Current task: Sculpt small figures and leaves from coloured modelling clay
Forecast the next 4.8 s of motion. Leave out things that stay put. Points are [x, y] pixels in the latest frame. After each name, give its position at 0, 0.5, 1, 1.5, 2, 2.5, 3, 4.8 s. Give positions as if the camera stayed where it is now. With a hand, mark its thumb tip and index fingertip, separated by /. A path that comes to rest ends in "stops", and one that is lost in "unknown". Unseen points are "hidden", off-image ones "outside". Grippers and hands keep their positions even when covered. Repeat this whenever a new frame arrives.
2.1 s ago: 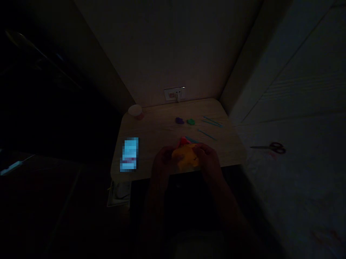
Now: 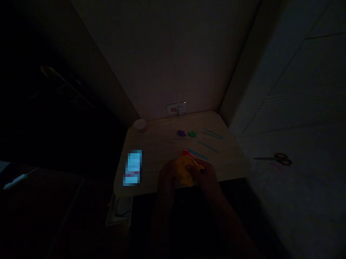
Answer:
yellow-orange modelling clay: [185, 170] [170, 176] [174, 184] [181, 181] [185, 180] [190, 178] [191, 188] hidden
left hand: [177, 163]/[180, 163] [149, 160]/[161, 173] [154, 157]/[160, 174] [176, 164]/[169, 158] [188, 169]/[181, 170] [196, 175]/[198, 161] [190, 177]/[195, 159] unknown
right hand: [183, 167]/[184, 167] [181, 168]/[180, 167] [184, 172]/[176, 158] [193, 166]/[186, 151] [193, 170]/[191, 149] [209, 158]/[197, 139] unknown

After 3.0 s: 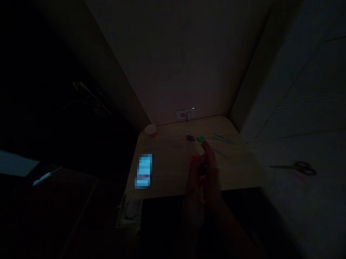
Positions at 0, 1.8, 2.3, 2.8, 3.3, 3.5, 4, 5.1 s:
yellow-orange modelling clay: [202, 193] hidden [216, 176] [196, 178] [180, 180] [192, 178] [184, 184] [192, 186]

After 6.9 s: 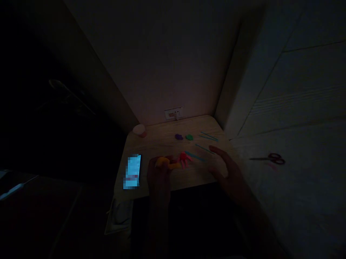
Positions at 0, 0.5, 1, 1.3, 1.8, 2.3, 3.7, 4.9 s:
yellow-orange modelling clay: [165, 163] [175, 161] [185, 160] [185, 160] [185, 160] [188, 163] [177, 161] [175, 161]
left hand: [168, 161]/[161, 160] [167, 161]/[167, 155] [153, 162]/[161, 153] [154, 161]/[161, 156] [157, 161]/[162, 157] [174, 161]/[173, 156] [177, 161]/[167, 159] [175, 163]/[166, 161]
right hand: [210, 165]/[211, 149] [169, 163]/[166, 150] [180, 158]/[181, 160] [195, 144]/[195, 166] [183, 145]/[179, 143] [184, 154]/[188, 140] [195, 146]/[176, 145] [179, 156]/[172, 156]

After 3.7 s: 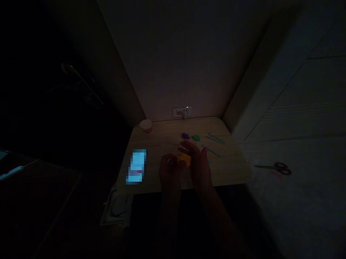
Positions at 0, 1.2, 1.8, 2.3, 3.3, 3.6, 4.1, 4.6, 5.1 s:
yellow-orange modelling clay: [184, 160] [182, 159] [183, 165] [192, 162] [196, 167] [192, 171] [200, 168] [190, 160] [194, 158]
left hand: [185, 160]/[174, 157] [183, 162]/[172, 158] [188, 161]/[188, 156] [179, 165]/[184, 154] [176, 160]/[181, 156] [176, 161]/[179, 154] [177, 162]/[181, 160] stops
right hand: [205, 146]/[185, 143] [188, 155]/[180, 154] [188, 157]/[181, 162] [180, 162]/[184, 166] [200, 149]/[189, 164] [187, 158]/[188, 143] [208, 149]/[197, 159] [197, 154]/[195, 153] [201, 150]/[195, 151]

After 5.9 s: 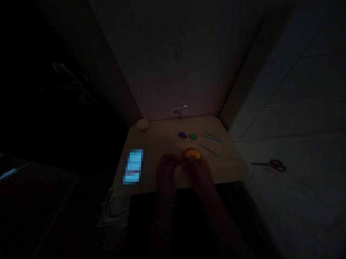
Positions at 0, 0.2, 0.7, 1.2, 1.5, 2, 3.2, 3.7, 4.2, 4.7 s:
yellow-orange modelling clay: [192, 154] [191, 157] [179, 165] [174, 169] [176, 166] [182, 166] [182, 161] [179, 164] [176, 140] [180, 138]
left hand: [172, 161]/[175, 158] [174, 161]/[175, 158] [177, 171]/[179, 158] [178, 168]/[171, 160] [173, 166]/[174, 159] [181, 169]/[184, 155] [185, 161]/[184, 155] [185, 165]/[181, 156] [185, 139]/[177, 137] [180, 134]/[179, 135]
right hand: [188, 156]/[188, 151] [185, 158]/[186, 155] [180, 166]/[175, 166] [184, 165]/[173, 175] [181, 167]/[174, 171] [177, 168]/[178, 174] [179, 169]/[176, 156] [180, 160]/[178, 148] [183, 137]/[175, 133] [183, 142]/[181, 133]

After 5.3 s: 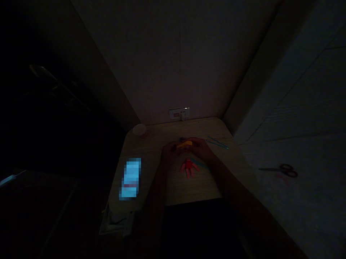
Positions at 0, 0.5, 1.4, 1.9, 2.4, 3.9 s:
left hand: [185, 147]/[182, 146] [183, 145]/[177, 151] [186, 150]/[175, 146] [188, 150]/[186, 140] [183, 150]/[183, 152] [180, 143]/[174, 147]
right hand: [185, 148]/[183, 143] [186, 149]/[194, 147] [184, 150]/[181, 142] [185, 143]/[182, 142] [180, 151]/[180, 149] [186, 142]/[184, 142]

